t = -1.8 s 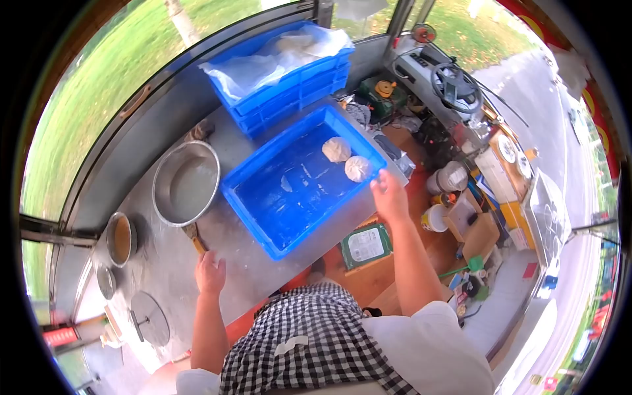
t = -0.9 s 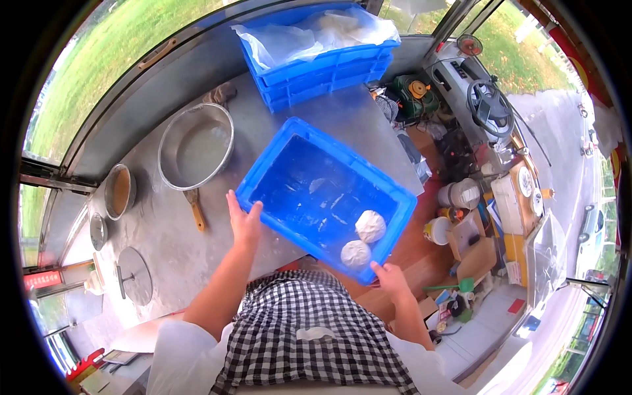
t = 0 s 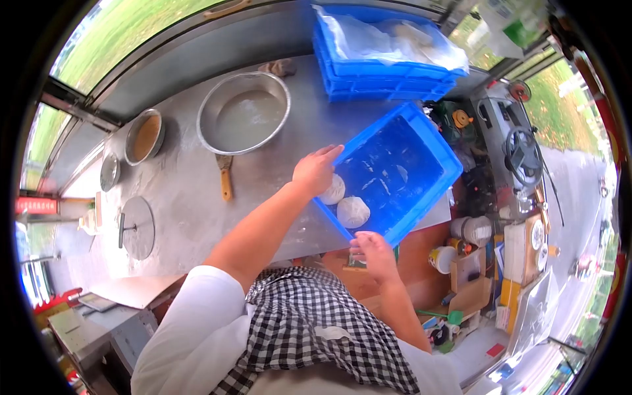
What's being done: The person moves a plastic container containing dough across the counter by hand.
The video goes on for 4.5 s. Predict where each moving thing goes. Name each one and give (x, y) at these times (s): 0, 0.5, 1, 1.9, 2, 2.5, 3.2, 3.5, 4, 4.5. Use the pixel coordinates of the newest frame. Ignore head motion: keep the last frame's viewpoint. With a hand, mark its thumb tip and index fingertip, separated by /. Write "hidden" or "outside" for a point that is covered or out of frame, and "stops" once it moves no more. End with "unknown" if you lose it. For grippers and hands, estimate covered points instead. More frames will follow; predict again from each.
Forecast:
blue plastic tray: (388, 178) (384, 185) (362, 190) (356, 182) stops
white dough ball: (353, 211) (353, 212) (321, 206) (310, 201) stops
white dough ball: (333, 189) (334, 189) (316, 175) (301, 175) stops
metal scraper with wooden handle: (225, 175) (222, 170) (197, 185) (239, 138) (244, 130) (315, 166) (309, 202) (346, 189) (351, 183) (348, 195)
left hand: (331, 168)/(341, 146) (230, 187)/(217, 177) (192, 206)/(195, 205) (238, 138)/(246, 142) (247, 144)/(252, 144) (311, 198)/(308, 189) (290, 211)/(285, 205) (292, 209)/(282, 190) (315, 218)/(311, 195) (316, 218)/(310, 192)
right hand: (360, 236)/(355, 235) (394, 230)/(406, 227) (343, 245)/(352, 247) (325, 195)/(328, 194) (330, 194)/(332, 193) (324, 188)/(318, 183) (319, 201)/(322, 203) (359, 189)/(357, 183) (365, 181)/(364, 177) (362, 192)/(360, 190)

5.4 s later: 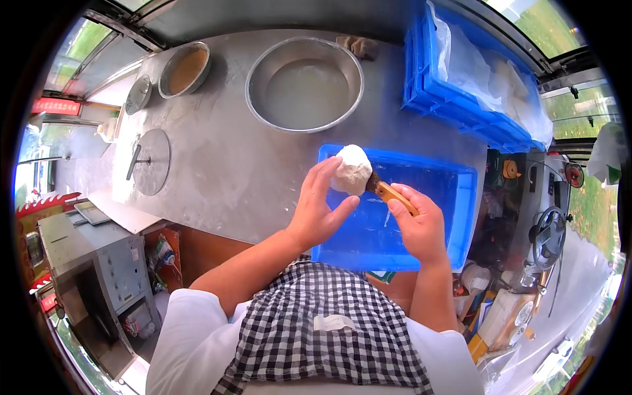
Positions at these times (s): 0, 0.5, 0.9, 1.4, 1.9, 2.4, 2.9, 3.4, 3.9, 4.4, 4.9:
white dough ball: (351, 169) (304, 117) (297, 87) (297, 85) (298, 89) (296, 88) (229, 87) (198, 163) (204, 164) (203, 165) (202, 172)
metal scraper with wooden handle: (380, 189) (332, 126) (357, 130) (359, 113) (327, 90) (323, 88) (339, 98) (288, 130) (236, 155) (260, 146) (258, 144)
left hand: (352, 199)/(337, 158) (292, 104)/(304, 95) (301, 76)/(304, 75) (292, 92)/(290, 73) (293, 79)/(287, 72) (298, 64)/(300, 74) (222, 88)/(231, 77) (209, 147)/(196, 133) (200, 156)/(196, 136) (216, 185)/(218, 160) (175, 170)/(165, 154)
right hand: (393, 202)/(395, 185) (333, 145)/(340, 126) (365, 147)/(373, 138) (370, 119)/(375, 115) (336, 82)/(337, 87) (334, 82)/(333, 84) (360, 101)/(356, 99) (298, 136)/(300, 130) (234, 164)/(241, 156) (252, 161)/(266, 150) (191, 174)/(188, 151)

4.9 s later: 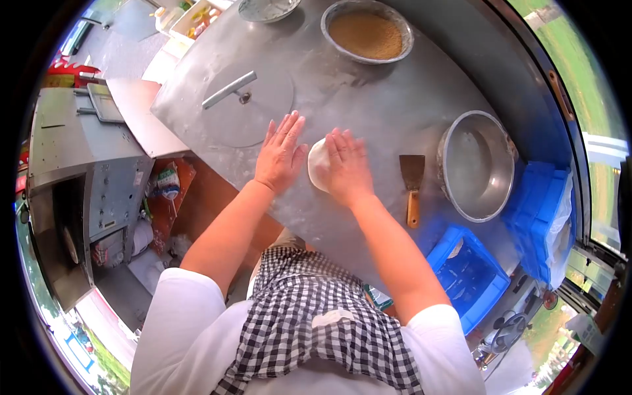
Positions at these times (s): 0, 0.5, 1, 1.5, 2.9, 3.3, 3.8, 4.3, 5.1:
left hand: (303, 148)/(302, 119) (284, 162)/(286, 136) (282, 154)/(285, 132) (285, 153)/(288, 132) (286, 153)/(288, 134) (286, 154)/(287, 134) (281, 156)/(279, 135) (227, 214)/(217, 199) (234, 271)/(228, 268)
right hand: (320, 165)/(331, 134) (295, 168)/(308, 135) (324, 146)/(311, 149) (344, 161)/(345, 158) (342, 158)/(345, 161) (346, 156)/(348, 159) (339, 155)/(342, 158) (340, 157)/(344, 157) (379, 138)/(378, 141)

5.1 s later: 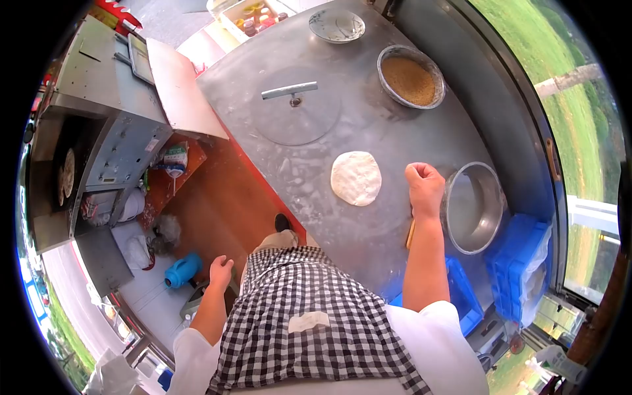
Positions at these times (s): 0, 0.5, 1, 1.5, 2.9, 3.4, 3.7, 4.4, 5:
left hand: (230, 261)/(223, 256) (212, 232)/(208, 226) (207, 276)/(204, 274) (276, 335)/(277, 336) (308, 339)/(315, 334) (325, 343)/(330, 337) (328, 334)/(333, 329) (309, 365)/(313, 359) (280, 374)/(281, 373)
right hand: (408, 167)/(407, 169) (398, 186)/(396, 187) (265, 200)/(267, 202) (189, 291)/(191, 290) (226, 376)/(227, 374) (239, 358)/(239, 354) (232, 360)/(234, 351) (216, 385)/(222, 377) (179, 343)/(188, 343)

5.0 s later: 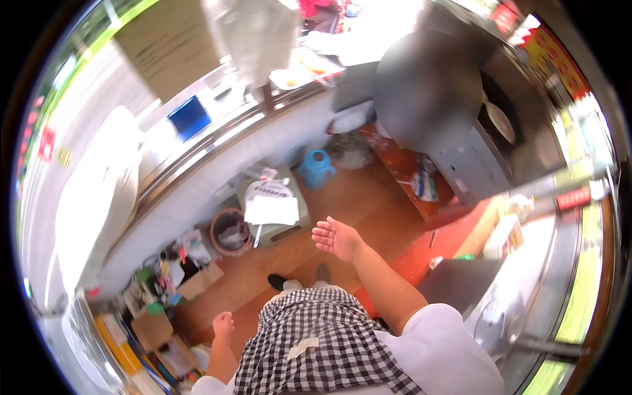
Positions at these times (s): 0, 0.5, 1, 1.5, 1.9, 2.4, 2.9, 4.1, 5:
white dough ball: (455, 367) (455, 367) (455, 367) (458, 365) (453, 366) (460, 368) (461, 367) (472, 369) (464, 369)
left hand: (229, 312)/(231, 314) (273, 275)/(272, 276) (330, 251)/(324, 250) (446, 299)/(446, 291) (442, 291)/(442, 285) (466, 281)/(465, 276) (460, 295)/(459, 289) (443, 285)/(439, 276) (439, 286)/(436, 279)
right hand: (330, 218)/(318, 225) (446, 284)/(439, 282) (459, 357)/(457, 352) (468, 366)/(469, 372) (463, 354)/(466, 363) (468, 346)/(471, 354) (465, 368)/(462, 361) (479, 372)/(478, 367) (469, 366)/(468, 357)

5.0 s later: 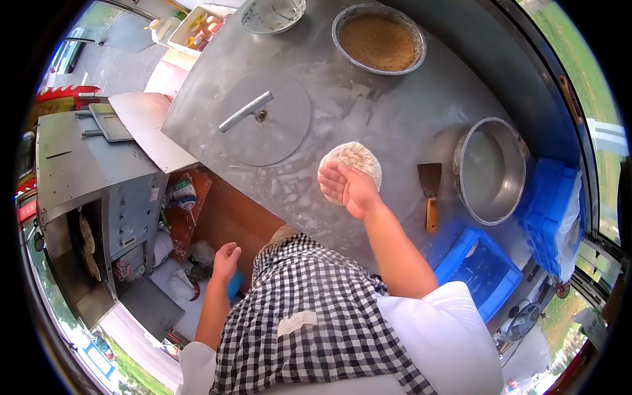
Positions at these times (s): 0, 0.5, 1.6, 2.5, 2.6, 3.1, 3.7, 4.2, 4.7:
left hand: (239, 250)/(236, 246) (293, 183)/(293, 163) (357, 228)/(375, 203) (371, 195)/(384, 170) (368, 194)/(381, 168) (330, 215)/(336, 182) (335, 233)/(347, 200) (363, 177)/(364, 141) (365, 193)/(375, 159)
right hand: (343, 164)/(325, 168) (389, 161)/(371, 162) (418, 202)/(404, 198) (409, 189)/(395, 187) (403, 183)/(388, 180) (380, 178)/(366, 175) (379, 183)/(369, 180) (396, 180)/(386, 174) (406, 189)/(396, 184)

